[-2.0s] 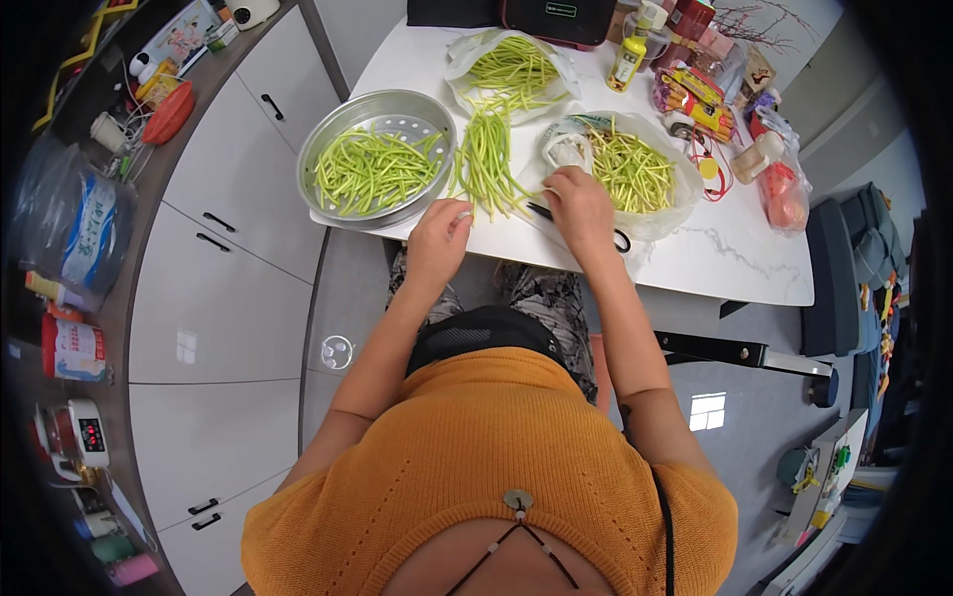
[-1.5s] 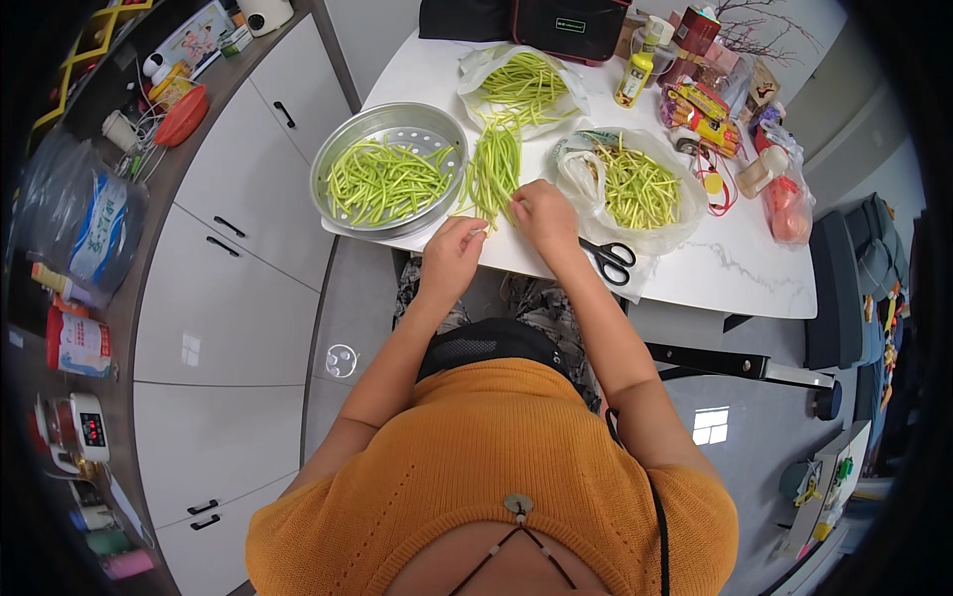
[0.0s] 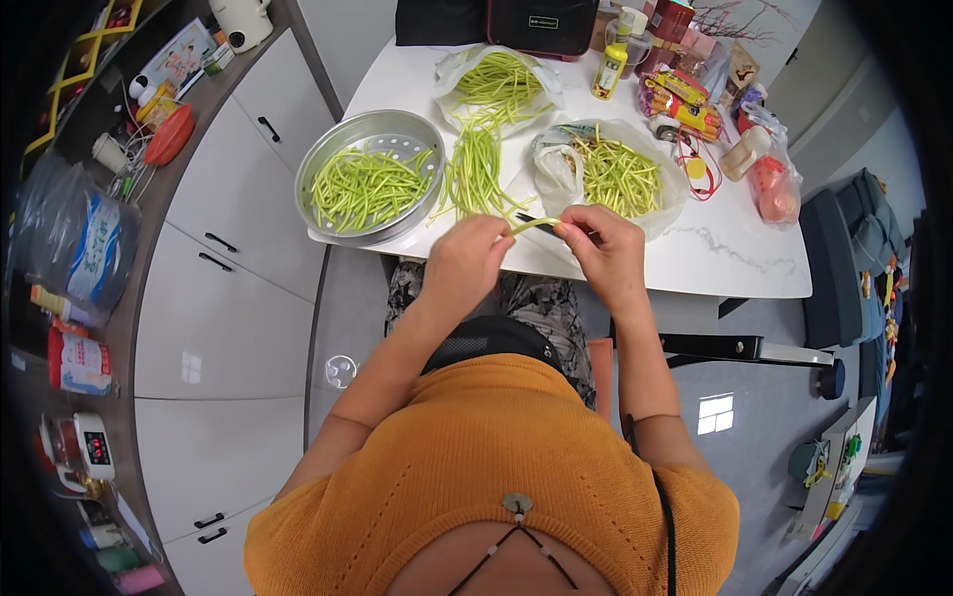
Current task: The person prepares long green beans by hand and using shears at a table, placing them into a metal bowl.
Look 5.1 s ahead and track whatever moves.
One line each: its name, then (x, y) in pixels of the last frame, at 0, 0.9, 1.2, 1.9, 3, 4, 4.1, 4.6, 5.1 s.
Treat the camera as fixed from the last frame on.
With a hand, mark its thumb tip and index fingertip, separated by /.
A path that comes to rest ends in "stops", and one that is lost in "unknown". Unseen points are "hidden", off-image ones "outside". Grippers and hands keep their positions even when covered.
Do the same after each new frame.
long green bean: (530, 223) (525, 265) (529, 278) (518, 243) (532, 235) (524, 216) (526, 221) (537, 238) (540, 238)
left hand: (510, 243)/(504, 233) (526, 256)/(525, 249) (532, 265)/(530, 257) (515, 250)/(511, 244) (520, 250)/(526, 249) (496, 231)/(499, 215) (498, 234)/(502, 219) (513, 250)/(521, 238) (519, 254)/(524, 245)
right hand: (562, 228)/(565, 220) (559, 235)/(547, 220) (557, 226)/(551, 216) (549, 228)/(541, 211) (551, 235)/(545, 229) (573, 224)/(569, 225) (573, 232)/(561, 222) (567, 244)/(550, 222) (563, 226)/(552, 212)

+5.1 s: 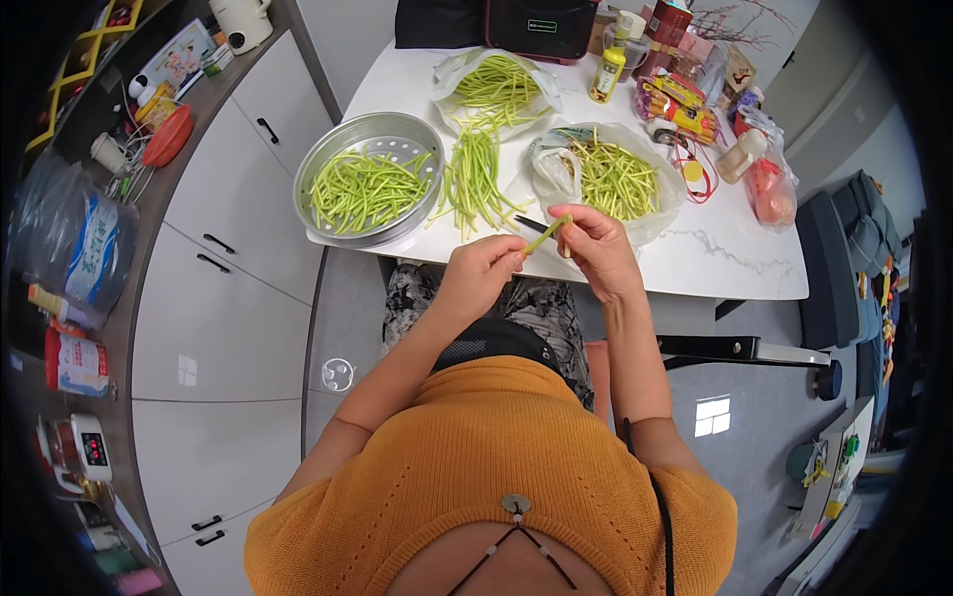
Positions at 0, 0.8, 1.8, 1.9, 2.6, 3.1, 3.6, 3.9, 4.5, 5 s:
long green bean: (539, 240) (524, 233) (450, 240) (437, 228) (457, 209) (466, 213) (477, 213) (494, 245) (433, 192) (370, 185)
left hand: (518, 256)/(523, 248) (507, 243)/(511, 231) (451, 198)/(459, 192) (432, 191)/(438, 184) (436, 195)/(436, 191) (455, 200)/(453, 194) (467, 210)/(473, 206) (496, 239)/(501, 237) (407, 186)/(412, 182) (357, 181)/(368, 179)
right hand: (562, 228)/(550, 214) (546, 250)/(535, 223) (561, 229)/(565, 223) (588, 215)/(592, 208) (606, 190)/(602, 180) (517, 241)/(520, 231) (517, 240)/(524, 232) (532, 221)/(534, 211) (604, 190)/(606, 184) (514, 230)/(512, 221)

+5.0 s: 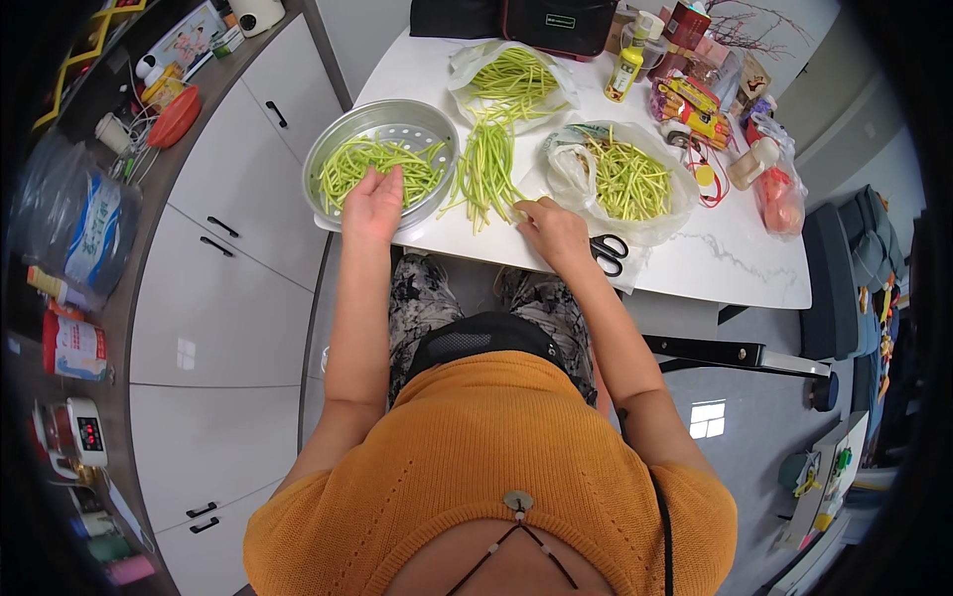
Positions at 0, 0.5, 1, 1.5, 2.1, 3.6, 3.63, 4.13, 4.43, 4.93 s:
long green bean: hidden (518, 189) (521, 198) (507, 213) (521, 216) hidden hidden hidden hidden hidden
long green bean: hidden hidden hidden hidden hidden hidden hidden (524, 164) (533, 197) (537, 216)
left hand: (368, 168)/(379, 166) (362, 167)/(384, 168) (373, 174)/(394, 174) (377, 171)/(393, 154) (505, 222)/(512, 214) (459, 204)/(470, 201) (459, 204)/(471, 202) (481, 212)/(489, 206) (496, 214)/(499, 188) (502, 222)/(510, 203)
right hand: (525, 224)/(523, 215) (559, 192)/(553, 186) (577, 199)/(571, 194) (556, 206)/(548, 203) (545, 219)/(539, 209) (515, 197)/(508, 186) (514, 196)/(508, 185) (565, 195)/(565, 190) (577, 218)/(581, 206) (593, 226)/(566, 218)

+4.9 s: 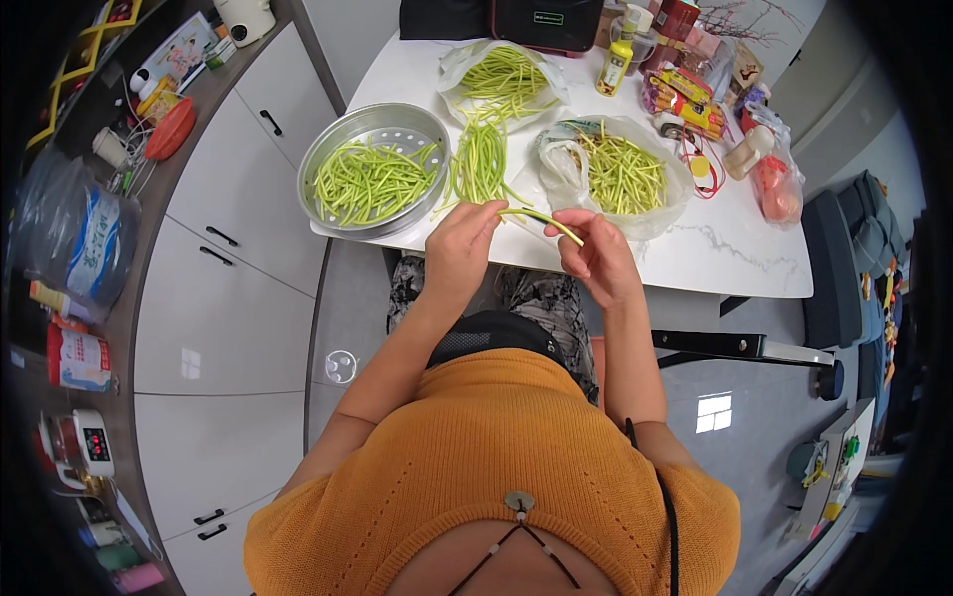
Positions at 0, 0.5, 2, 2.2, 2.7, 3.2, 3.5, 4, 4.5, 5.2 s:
long green bean: (529, 213) (533, 217) (533, 230) (533, 235) (533, 225) (517, 237) (520, 251) (507, 246) (481, 220) (492, 222)
left hand: (494, 221)/(501, 202) (503, 234)/(510, 215) (510, 244)/(518, 225) (515, 246)/(522, 228) (517, 243)/(522, 229) (518, 241)/(520, 237) (522, 241)/(529, 238) (503, 226)/(510, 229) (456, 201)/(468, 198) (483, 213)/(480, 194)
right hand: (585, 221)/(558, 214) (557, 248)/(544, 207) (549, 245)/(540, 219) (557, 240)/(547, 223) (562, 226)/(563, 211) (551, 233)/(550, 225) (551, 229)/(549, 219) (538, 241)/(539, 233) (640, 181)/(642, 169) (537, 245)/(543, 240)

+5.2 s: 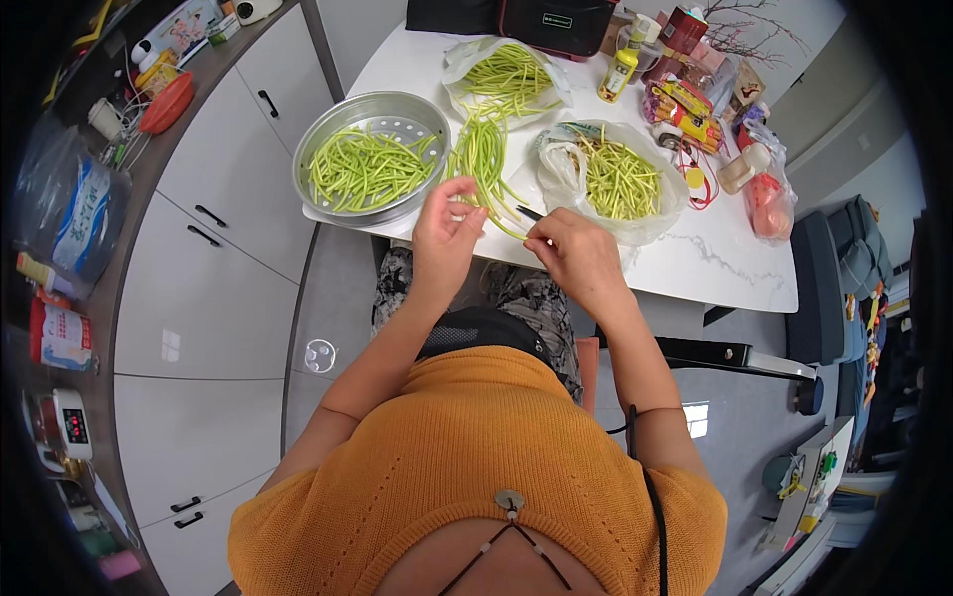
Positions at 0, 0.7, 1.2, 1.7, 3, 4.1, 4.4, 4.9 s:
long green bean: (490, 218) (530, 229) (533, 225) hidden hidden hidden hidden hidden
long green bean: hidden hidden hidden hidden hidden (519, 187) (507, 190) (506, 202)
left hand: (483, 207)/(480, 188) (517, 242)/(520, 230) (517, 238)/(525, 232) (442, 190)/(448, 179) (422, 190)/(422, 179) (462, 192)/(461, 148) (462, 196)/(466, 183) (476, 207)/(478, 197)
right hand: (533, 243)/(539, 239) (551, 230)/(557, 230) (551, 224)/(553, 220) (570, 222)/(573, 216) (504, 218)/(512, 212) (562, 221)/(564, 221) (565, 227)/(563, 216) (550, 256)/(519, 204)

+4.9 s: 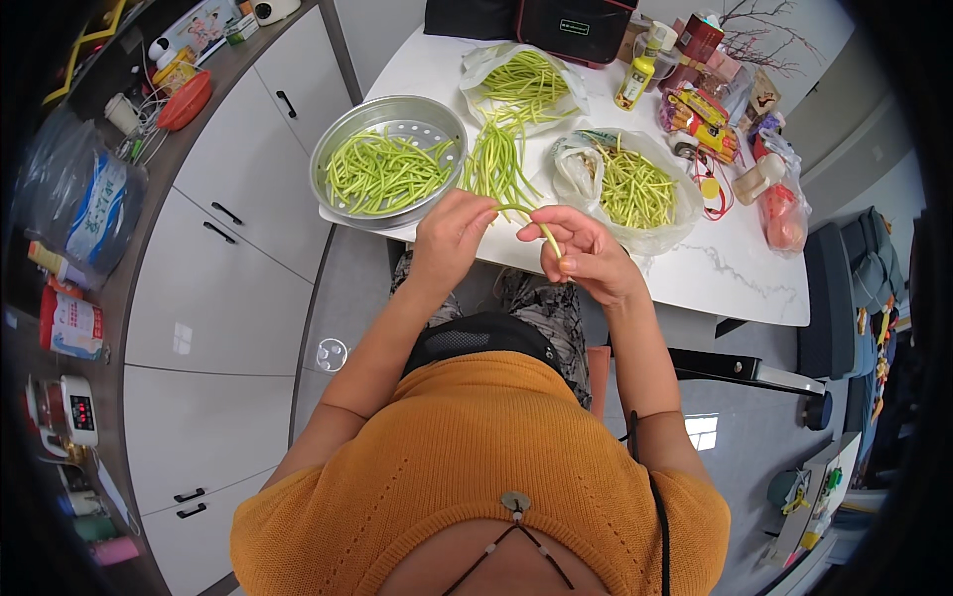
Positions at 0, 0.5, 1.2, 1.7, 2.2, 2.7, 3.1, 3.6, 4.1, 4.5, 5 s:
long green bean: (520, 209) (526, 218) (533, 222) (532, 222) (504, 251) (425, 204) (438, 212) (454, 211) (500, 234) (481, 231) (361, 148)
left hand: (490, 214)/(492, 203) (502, 230)/(504, 221) (503, 229)/(507, 216) (508, 233)/(510, 224) (508, 232)/(511, 227) (389, 172)/(398, 167) (406, 176)/(419, 171) (426, 182)/(439, 182) (488, 224)/(500, 225) (466, 206)/(481, 207) (373, 153)/(373, 142)
right hand: (562, 264)/(533, 212) (559, 226)/(548, 207) (546, 257)/(536, 215) (551, 237)/(548, 213) (544, 231)/(545, 223) (641, 195)/(644, 179) (549, 217)/(544, 208) (497, 255)/(498, 255) (508, 249)/(509, 239) (543, 213)/(547, 209) (625, 186)/(633, 187)

